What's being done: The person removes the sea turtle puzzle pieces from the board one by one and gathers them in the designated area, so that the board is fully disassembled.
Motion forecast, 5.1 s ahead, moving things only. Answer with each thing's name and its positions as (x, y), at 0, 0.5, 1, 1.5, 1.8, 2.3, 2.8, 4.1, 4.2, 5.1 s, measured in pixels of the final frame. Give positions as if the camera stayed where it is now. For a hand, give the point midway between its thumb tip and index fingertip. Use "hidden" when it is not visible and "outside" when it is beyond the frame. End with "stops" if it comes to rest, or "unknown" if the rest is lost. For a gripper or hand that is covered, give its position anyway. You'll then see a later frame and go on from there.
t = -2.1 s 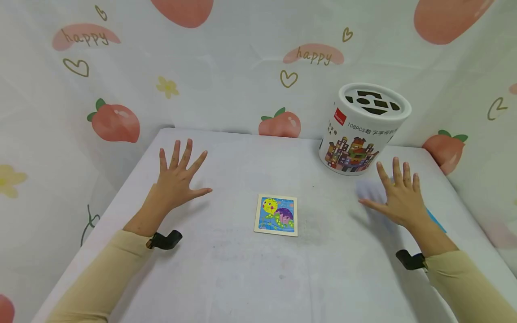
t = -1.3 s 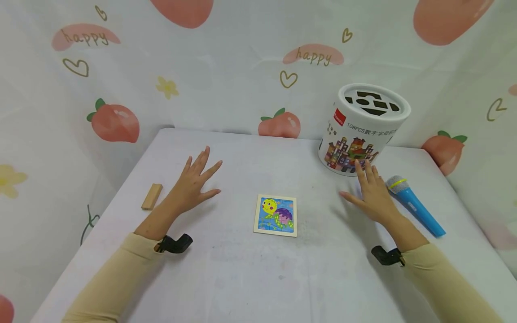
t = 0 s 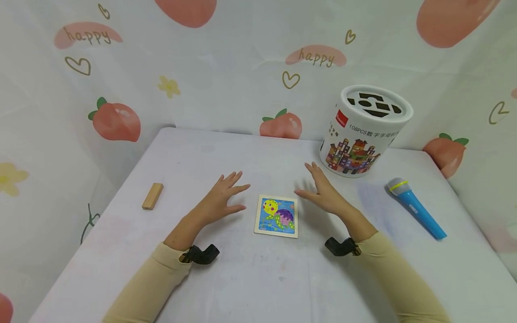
left hand: (245, 199) (257, 212) (265, 224) stops

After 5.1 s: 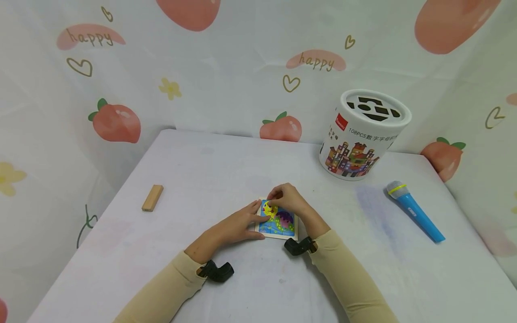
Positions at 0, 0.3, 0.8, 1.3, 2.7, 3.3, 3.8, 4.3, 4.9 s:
blue and yellow corner puzzle piece: (267, 206) (267, 206) (268, 204) (271, 202) (295, 204) (303, 206) (311, 204) stops
right hand: (265, 203) (265, 203) (266, 201) (270, 198) (295, 200) (304, 202) (312, 200) (313, 202) (311, 205)

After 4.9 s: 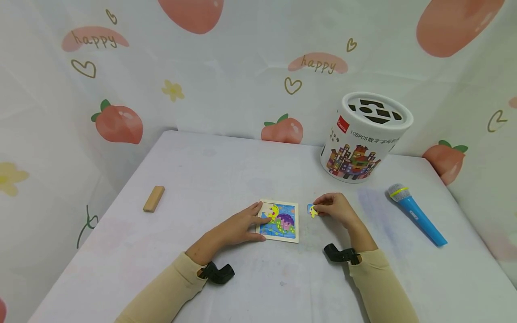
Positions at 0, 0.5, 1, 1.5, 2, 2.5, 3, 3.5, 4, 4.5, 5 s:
right hand: (312, 207) (312, 207) (312, 207) (312, 206) (312, 204) (307, 202) (292, 201) (276, 203) stops

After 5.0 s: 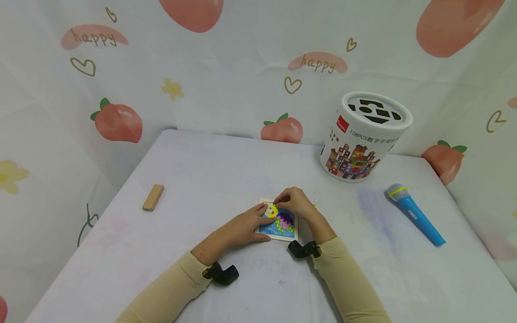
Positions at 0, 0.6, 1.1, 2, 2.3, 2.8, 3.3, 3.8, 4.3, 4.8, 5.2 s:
blue and yellow edge puzzle piece: (276, 209) (276, 209) (276, 208) (277, 208) (277, 208) (278, 207) (280, 206) (289, 205) (300, 205) (312, 208) (318, 208)
right hand: (273, 205) (272, 206) (275, 204) (280, 206) (278, 206) (278, 205) (282, 204) (291, 203) (301, 203) (314, 204) (321, 204)

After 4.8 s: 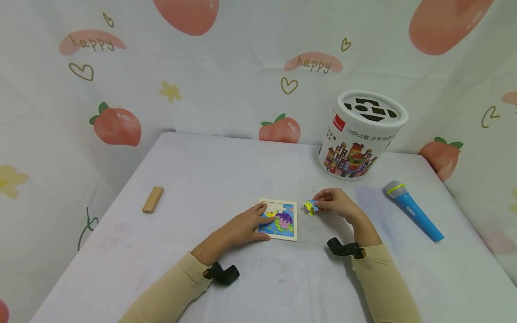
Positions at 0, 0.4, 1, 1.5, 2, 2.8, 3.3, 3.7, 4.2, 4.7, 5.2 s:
blue and yellow edge puzzle piece: (311, 206) (317, 206) (323, 207) (326, 208) stops
right hand: (312, 203) (320, 203) (326, 204) (329, 204) (329, 206) (329, 208) (329, 211) (329, 210) (329, 210) (327, 203) (311, 203)

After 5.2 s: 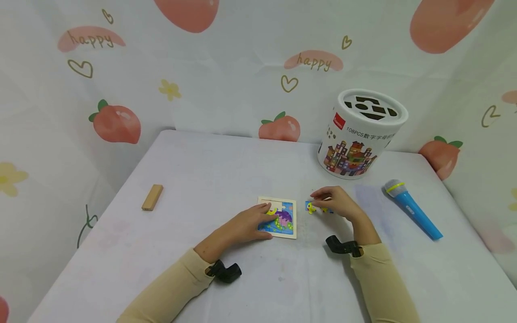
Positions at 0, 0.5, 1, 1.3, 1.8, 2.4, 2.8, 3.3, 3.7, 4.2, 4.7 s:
right hand: (310, 201) (298, 201) (285, 203) (283, 206) (283, 206) (283, 206) (281, 206) (283, 206) stops

